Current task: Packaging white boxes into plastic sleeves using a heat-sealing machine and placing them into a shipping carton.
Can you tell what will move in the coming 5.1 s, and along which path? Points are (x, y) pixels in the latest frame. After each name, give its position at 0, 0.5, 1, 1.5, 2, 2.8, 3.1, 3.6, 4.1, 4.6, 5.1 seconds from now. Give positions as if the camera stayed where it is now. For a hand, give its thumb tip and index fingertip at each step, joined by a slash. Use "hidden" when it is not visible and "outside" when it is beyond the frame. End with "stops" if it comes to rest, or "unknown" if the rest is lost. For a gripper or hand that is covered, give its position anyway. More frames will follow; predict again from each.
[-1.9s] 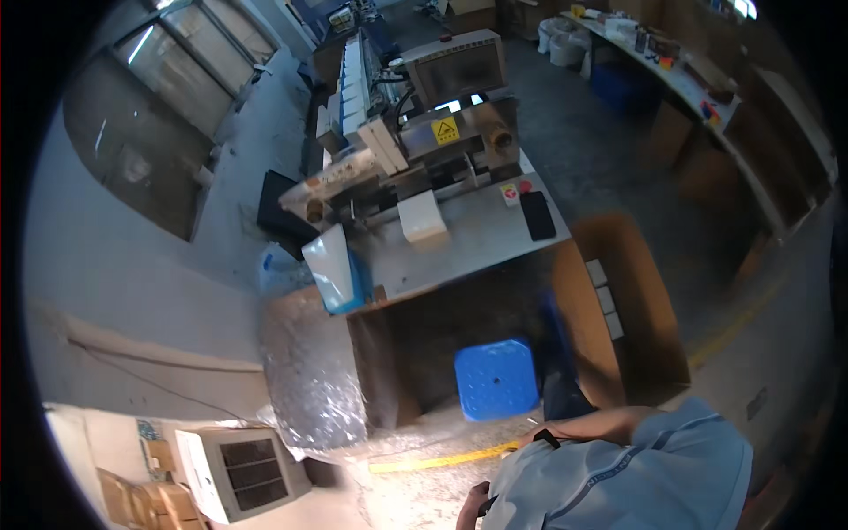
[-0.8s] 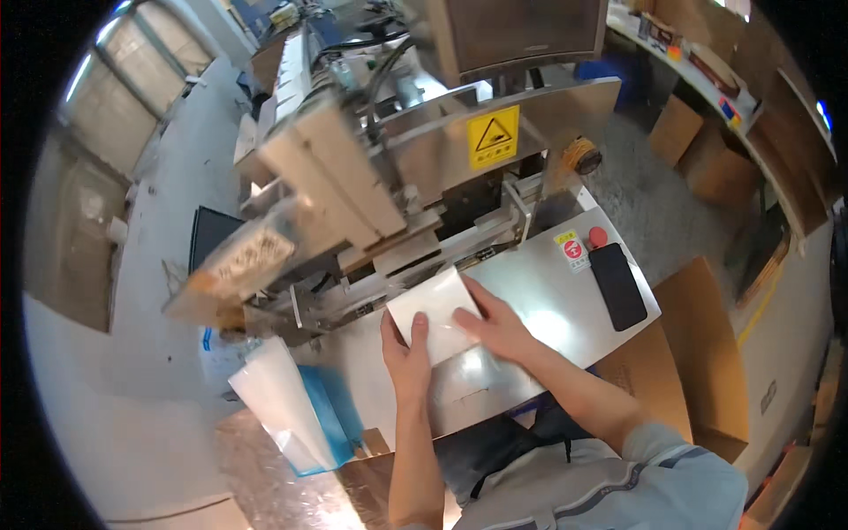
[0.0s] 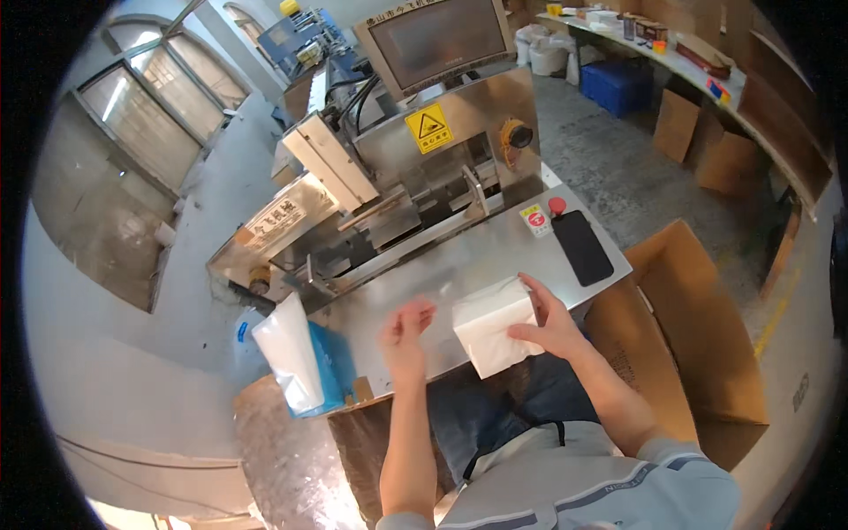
white tissue pack: (498, 327) (478, 349) (583, 355) (678, 382) (633, 422) (627, 425) (635, 413) hidden hidden hidden hidden
clear plastic sleeve: hidden hidden hidden hidden hidden hidden hidden hidden (278, 349) (283, 327) (464, 355)
left hand: (417, 313)/(425, 311) (323, 445)/(324, 431) (572, 358)/(548, 293) (542, 324)/(525, 283) (552, 325)/(533, 280) (551, 325)/(533, 281) (554, 329)/(537, 284) (268, 340)/(245, 342) (263, 347)/(261, 346) (285, 338)/(288, 330) (440, 343)/(443, 357)
right hand: (513, 335)/(522, 277) (507, 372)/(520, 314) (618, 359)/(614, 315) (680, 383)/(697, 371) (639, 423)/(638, 407) (627, 445)/(625, 450) (639, 411)/(640, 417) (691, 296)/(687, 288) (545, 297)/(540, 271) (470, 307)/(456, 271) (459, 320)/(467, 310)

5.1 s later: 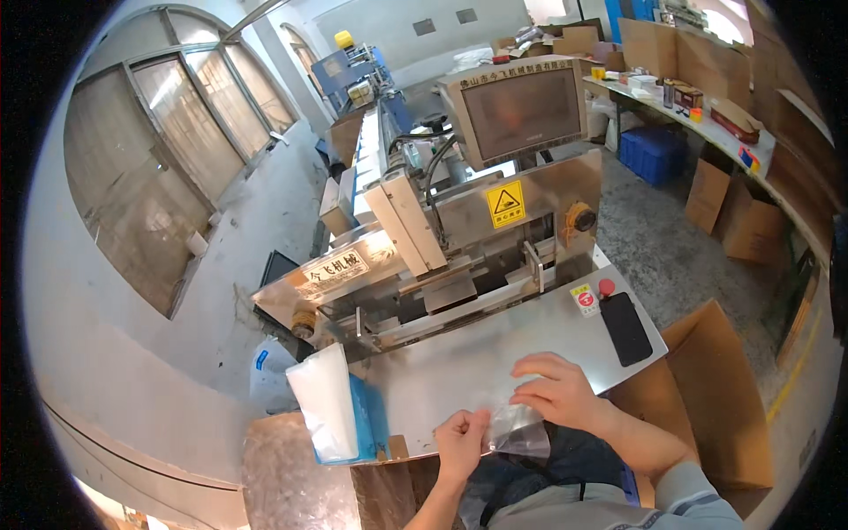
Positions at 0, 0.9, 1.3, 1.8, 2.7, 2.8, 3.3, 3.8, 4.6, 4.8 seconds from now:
clear plastic sleeve: (514, 427) (493, 408) (479, 355) (465, 359) (464, 337) (471, 337) (472, 339) hidden hidden hidden
left hand: (488, 413)/(489, 425) (472, 410)/(466, 411) (447, 333)/(447, 333) (433, 337)/(430, 340) (511, 404)/(485, 383) (512, 399)/(485, 378) (508, 403)/(481, 384) (482, 399)/(446, 387) (437, 359)/(425, 355) (446, 338)/(439, 335)
right hand: (519, 396)/(527, 388) (535, 400)/(536, 396) (504, 317)/(505, 316) (496, 320)/(498, 320) (473, 318)/(464, 295) (473, 312)/(464, 289) (466, 299)/(460, 278) (471, 296)/(463, 278) (515, 365)/(517, 343) (489, 342)/(505, 314)

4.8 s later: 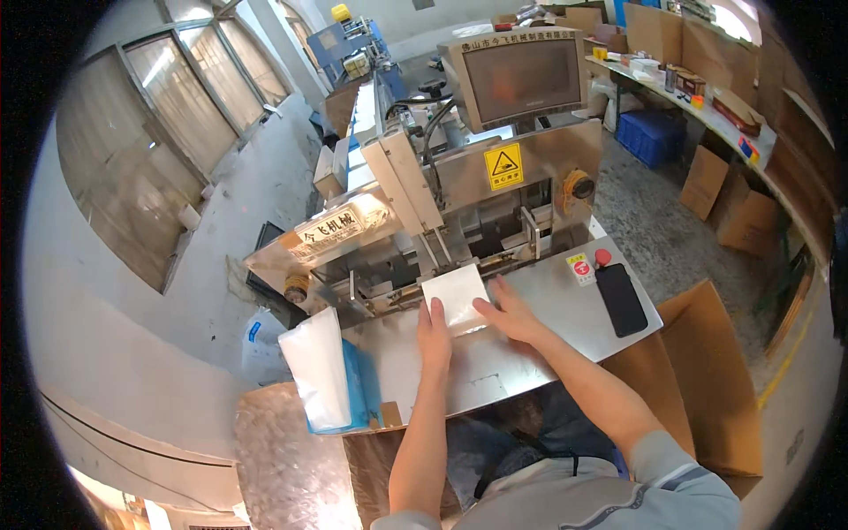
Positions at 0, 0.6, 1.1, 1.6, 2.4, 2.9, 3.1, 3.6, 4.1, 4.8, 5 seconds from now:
white tissue pack: (457, 298) (529, 356) (537, 358) (465, 397) (684, 441) (644, 452) (660, 455) hidden hidden hidden hidden
clear plastic sleeve: hidden hidden hidden hidden hidden hidden hidden hidden (313, 379) (492, 378) (503, 391)
left hand: (436, 302)/(430, 300) (438, 268)/(430, 271) (267, 442)/(268, 438) (439, 404)/(448, 383) (577, 352)/(562, 322) (584, 352)/(570, 321) (584, 351)/(567, 320) (566, 378)/(556, 359) (300, 373)/(290, 374) (460, 381)/(462, 374) (476, 377)/(475, 390)
right hand: (481, 307)/(496, 280) (549, 362)/(548, 328) (564, 356)/(560, 326) (516, 426)/(485, 423) (681, 442)/(697, 436) (645, 458)/(640, 461) (659, 464)/(650, 470) (700, 358)/(702, 347) (667, 330)/(664, 309) (505, 363)/(501, 351) (508, 350)/(514, 342)

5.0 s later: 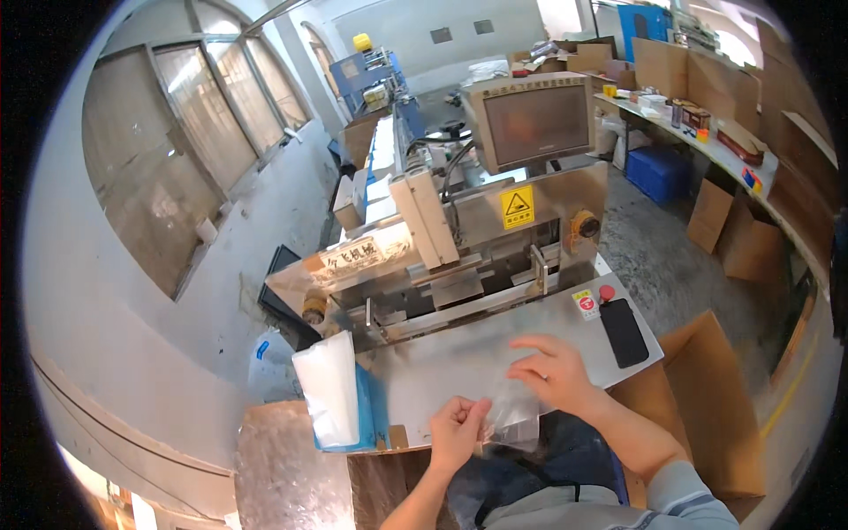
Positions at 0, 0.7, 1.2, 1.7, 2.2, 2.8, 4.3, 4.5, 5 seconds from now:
white tissue pack: hidden hidden hidden hidden hidden hidden (468, 331) (472, 330) (513, 373)
clear plastic sleeve: (511, 415) (518, 420) (483, 368) (472, 330) (474, 341) (474, 336) hidden hidden hidden
left hand: (486, 402)/(484, 414) (501, 414)/(495, 414) (457, 349)/(455, 353) (462, 304)/(453, 305) (505, 379)/(483, 359) (513, 391)/(486, 373) (449, 340)/(433, 337) (457, 338)/(451, 337) (440, 307)/(442, 308)
right hand: (518, 376)/(524, 369) (533, 413)/(535, 406) (507, 338)/(509, 335) (498, 291)/(502, 291) (479, 320)/(476, 295) (475, 306)/(470, 286) (501, 334)/(511, 315) (491, 330)/(502, 316) (531, 366)/(532, 340)

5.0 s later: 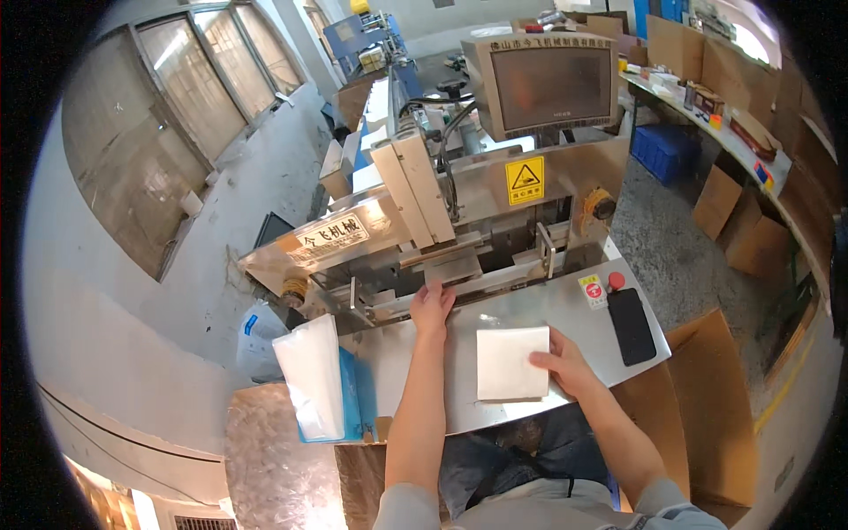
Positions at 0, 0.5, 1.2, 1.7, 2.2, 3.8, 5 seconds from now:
white tissue pack: (513, 363) (511, 362) (590, 402) (695, 442) (638, 514) hidden hidden
clear plastic sleeve: hidden hidden hidden hidden hidden (296, 357) (526, 423)
left hand: (435, 283)/(438, 284) (234, 466)/(220, 467) (562, 404)/(543, 353) (555, 366)/(543, 343) (556, 368)/(544, 343) (277, 358)/(276, 354) (522, 420)/(525, 405)
right hand: (533, 357)/(534, 326) (534, 381)/(544, 326) (619, 418)/(609, 371) (690, 466)/(702, 446) (634, 525)/(636, 523) (584, 389)/(582, 360) (527, 417)/(531, 405)

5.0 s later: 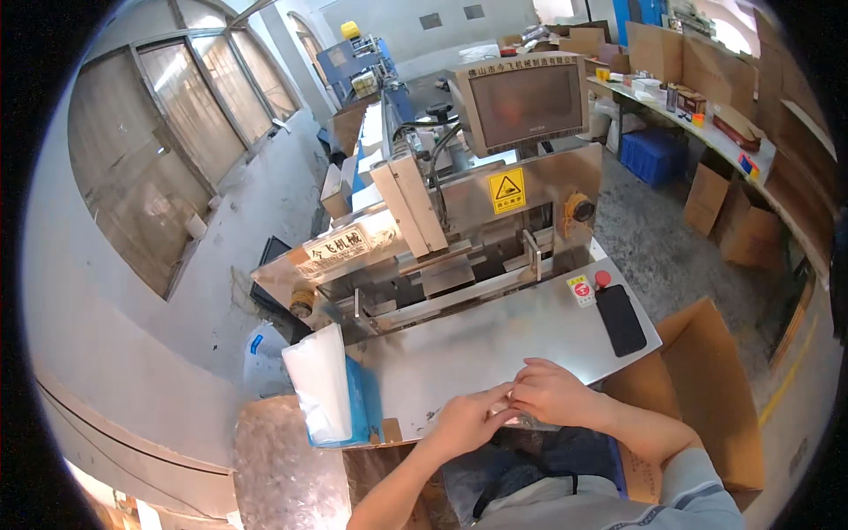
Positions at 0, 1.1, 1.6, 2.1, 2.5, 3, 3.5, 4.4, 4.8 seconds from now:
white tissue pack: hidden hidden hidden hidden hidden (458, 322) (458, 322) (507, 368) (517, 370)
clear plastic sleeve: (519, 416) (460, 322) (463, 329) (462, 327) (462, 324) hidden hidden hidden hidden
left hand: (515, 414)/(517, 400) (442, 284)/(437, 286) (504, 382)/(473, 360) (507, 380)/(476, 359) (489, 378)/(450, 362) (476, 379)/(438, 366) (442, 346)/(418, 342) (423, 301)/(424, 303) (231, 459)/(218, 462)
right hand: (520, 410)/(522, 398) (482, 266)/(483, 267) (465, 307)/(458, 283) (466, 298)/(458, 278) (457, 282)/(451, 264) (475, 295)/(469, 269) (502, 329)/(503, 313) (530, 372)/(525, 339) (552, 386)/(541, 336)

